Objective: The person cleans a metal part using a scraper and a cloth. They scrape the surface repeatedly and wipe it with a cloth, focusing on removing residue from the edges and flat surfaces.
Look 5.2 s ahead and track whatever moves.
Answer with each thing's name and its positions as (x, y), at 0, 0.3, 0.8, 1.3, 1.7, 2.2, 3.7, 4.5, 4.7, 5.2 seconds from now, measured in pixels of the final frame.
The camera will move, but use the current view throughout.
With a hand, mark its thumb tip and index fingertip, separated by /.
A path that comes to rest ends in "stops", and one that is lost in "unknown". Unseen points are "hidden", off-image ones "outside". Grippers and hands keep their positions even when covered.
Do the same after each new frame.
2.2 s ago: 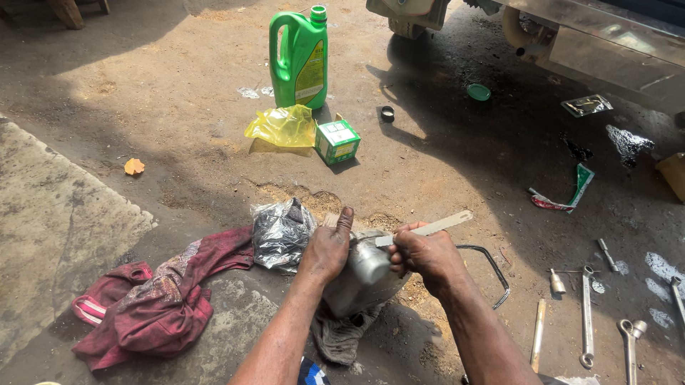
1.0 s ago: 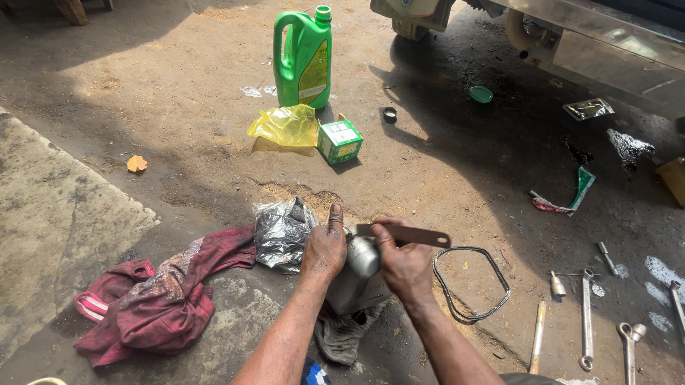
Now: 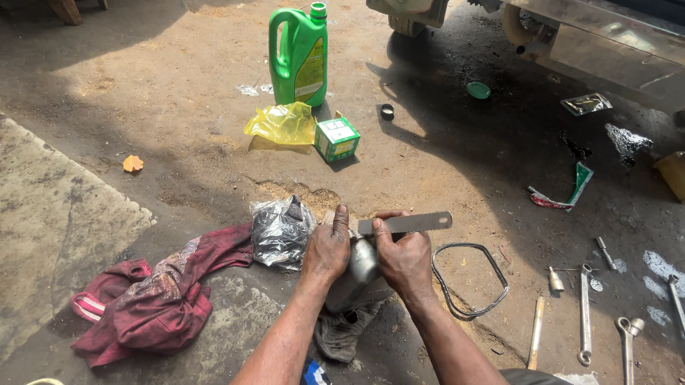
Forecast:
grey metal engine cover: (358, 275) (354, 277) (352, 277) (363, 277) (368, 276) (328, 229) (281, 281) (286, 277) (308, 246) (283, 269)
flat metal scraper blade: (406, 224) (401, 224) (402, 230) (403, 212) (410, 211) (413, 237) hidden hidden hidden hidden
blue, black and white striped cloth: (314, 374) (314, 374) (314, 374) (314, 374) (314, 374) (314, 374) (311, 244) (316, 251) (356, 228) (306, 255)
left hand: (341, 209)/(340, 252) (338, 205)/(341, 252) (336, 207)/(340, 251) (339, 210)/(349, 246) (339, 214)/(352, 248) (276, 148)/(297, 200) (257, 184)/(283, 235) (267, 199)/(288, 230) (241, 189)/(271, 218) (258, 190)/(279, 223)
right hand: (374, 224)/(373, 224) (372, 226)/(371, 226) (371, 226)/(368, 227) (376, 221)/(373, 223) (389, 218)/(384, 224) (401, 246)/(410, 249) (312, 281)/(316, 244) (311, 270)/(315, 250) (349, 233)/(345, 230) (318, 268)/(312, 244)

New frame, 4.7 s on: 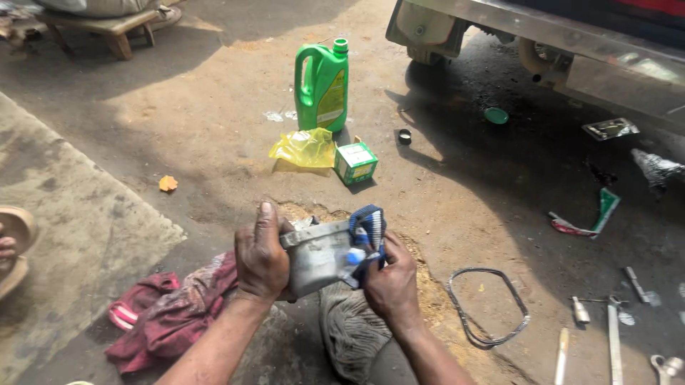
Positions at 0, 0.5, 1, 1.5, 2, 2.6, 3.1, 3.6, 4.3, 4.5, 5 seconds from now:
grey metal engine cover: (321, 259) (298, 280) (305, 249) (322, 269) (324, 288) (345, 285) (330, 267) (323, 260) (335, 269) (338, 273) (324, 286)
flat metal scraper blade: hidden hidden (400, 315) (400, 315) (400, 315) (400, 315) (400, 315) (400, 315) (400, 315) (400, 315) (403, 291)
blue, black and white striped cloth: (366, 242) (319, 265) (378, 220) (399, 232) (388, 245) (386, 234) (380, 221) (374, 220) (379, 232) (401, 243) (374, 348)
left hand: (262, 204)/(288, 232) (277, 205)/(295, 237) (245, 191)/(269, 219) (279, 209)/(285, 212) (283, 219)/(296, 240) (312, 222)/(314, 252) (287, 211)/(298, 230) (269, 203)/(287, 225) (285, 213)/(300, 242) (285, 219)/(295, 241) (308, 219)/(298, 263)
right hand: (360, 248)/(356, 244) (330, 279)/(325, 256) (382, 239)/(374, 219) (392, 231)/(380, 221) (393, 227)/(384, 225) (398, 202)/(388, 206) (385, 225)/(379, 209) (369, 232)/(365, 214) (381, 244)/(374, 227) (410, 236)/(403, 219) (399, 305)/(418, 313)

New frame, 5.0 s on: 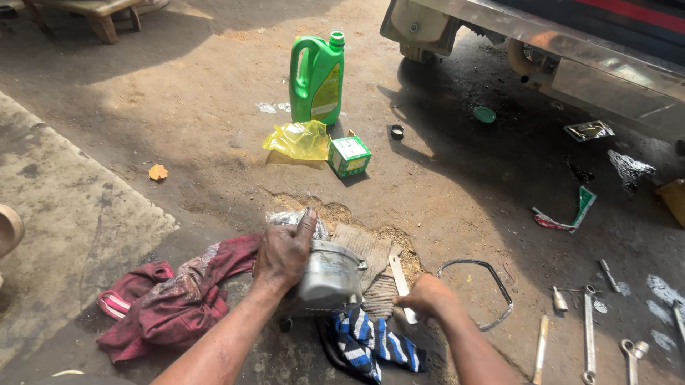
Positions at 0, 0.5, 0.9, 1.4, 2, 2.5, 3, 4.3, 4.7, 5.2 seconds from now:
grey metal engine cover: (325, 278) (314, 287) (311, 286) (314, 285) (315, 285) (318, 283) (318, 281) (316, 282) (312, 284) (321, 281)
flat metal scraper blade: (401, 284) (374, 303) (391, 255) (372, 242) (359, 249) (386, 235) (376, 233) (401, 266) (401, 266) (421, 253)
left hand: (311, 212)/(300, 255) (311, 215)/(300, 256) (299, 215)/(291, 251) (306, 215)/(300, 245) (306, 223)/(303, 248) (307, 218)/(301, 241) (306, 218)/(301, 240) (302, 220)/(300, 232) (302, 221)/(300, 233) (291, 214)/(289, 241)
right hand: (395, 299)/(414, 307) (377, 312)/(375, 315) (378, 266)/(378, 269) (367, 265)/(368, 258) (363, 266)/(358, 261) (373, 261)/(373, 254) (367, 259)/(367, 256) (379, 266)/(375, 267) (380, 266)/(375, 267) (404, 250)/(389, 250)

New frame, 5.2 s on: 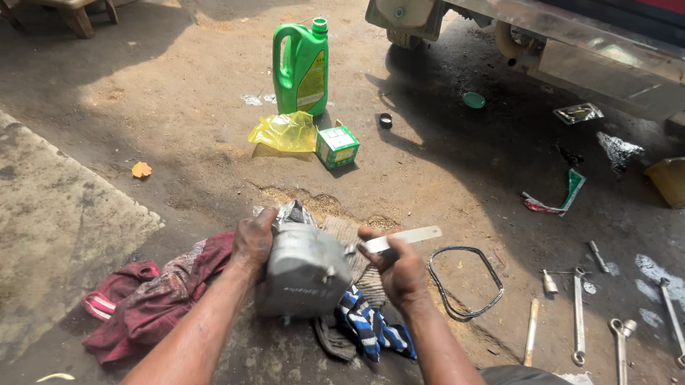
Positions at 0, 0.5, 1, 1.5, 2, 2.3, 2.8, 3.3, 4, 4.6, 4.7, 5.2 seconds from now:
grey metal engine cover: (305, 272) (369, 250) (347, 265) (365, 266) (343, 244) (331, 239) (329, 242) (323, 245) (322, 247) stops
flat metal scraper blade: (400, 238) (430, 212) (380, 205) (426, 206) (436, 207) (382, 248) (406, 253) (344, 262) (360, 285) (364, 275) (365, 277) (365, 281)
left hand: (271, 205)/(271, 232) (346, 267)/(348, 267) (319, 294)/(329, 221) (344, 298)/(355, 237) (323, 293)/(331, 221) (322, 274)/(319, 209) (322, 280)/(327, 211) (311, 284)/(324, 219) (309, 283)/(320, 219) (309, 283)/(332, 226) (310, 285)/(333, 230) (311, 286)/(335, 232)
right hand: (388, 237)/(373, 237) (404, 212)/(381, 210) (369, 216)/(357, 218) (421, 207)/(405, 200) (407, 207)/(394, 212) (388, 262)/(389, 241) (397, 258)/(389, 237) (345, 262)/(347, 253) (318, 294)/(323, 290) (326, 267)/(333, 260) (327, 269)/(332, 264) (325, 277)/(335, 278)

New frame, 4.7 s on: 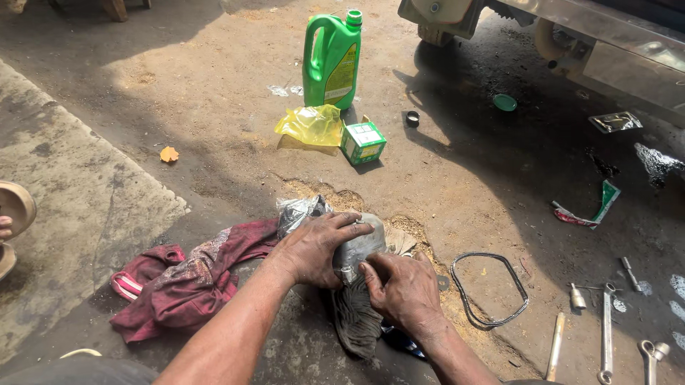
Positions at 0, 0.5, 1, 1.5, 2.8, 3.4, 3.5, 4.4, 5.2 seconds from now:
flat metal scraper blade: (401, 278) (399, 282) (402, 281) (396, 282) (414, 282) (400, 285) (400, 284) (397, 285) (413, 287)
left hand: (342, 281)/(370, 227) (343, 282)/(372, 229) (337, 281)/(369, 224) (335, 282)/(370, 226) (346, 284)/(381, 233) stops
right hand: (363, 267)/(367, 261) (358, 274)/(367, 276) (368, 268)/(375, 271) (361, 270)/(369, 275) (369, 276)/(375, 275) (359, 277)/(363, 273) (360, 275)/(362, 273) (359, 277)/(362, 281) (370, 274)/(375, 276)

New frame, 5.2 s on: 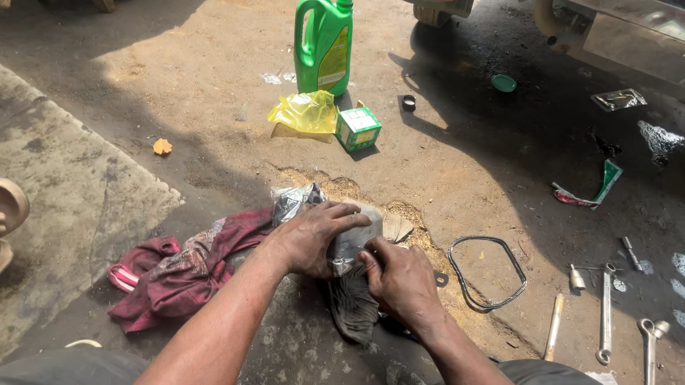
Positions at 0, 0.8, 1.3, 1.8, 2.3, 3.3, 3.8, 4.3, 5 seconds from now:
flat metal scraper blade: (402, 271) (404, 271) (405, 272) (400, 270) (382, 277) (362, 273) (363, 275) (366, 270) (395, 269)
right hand: (360, 259)/(366, 261) (350, 256)/(360, 261) (353, 257)/(362, 264) (349, 255)/(359, 264) (343, 261)/(350, 261) (353, 277)/(354, 274) (352, 278)/(356, 267) (367, 272)/(358, 256) (351, 260)/(354, 256)

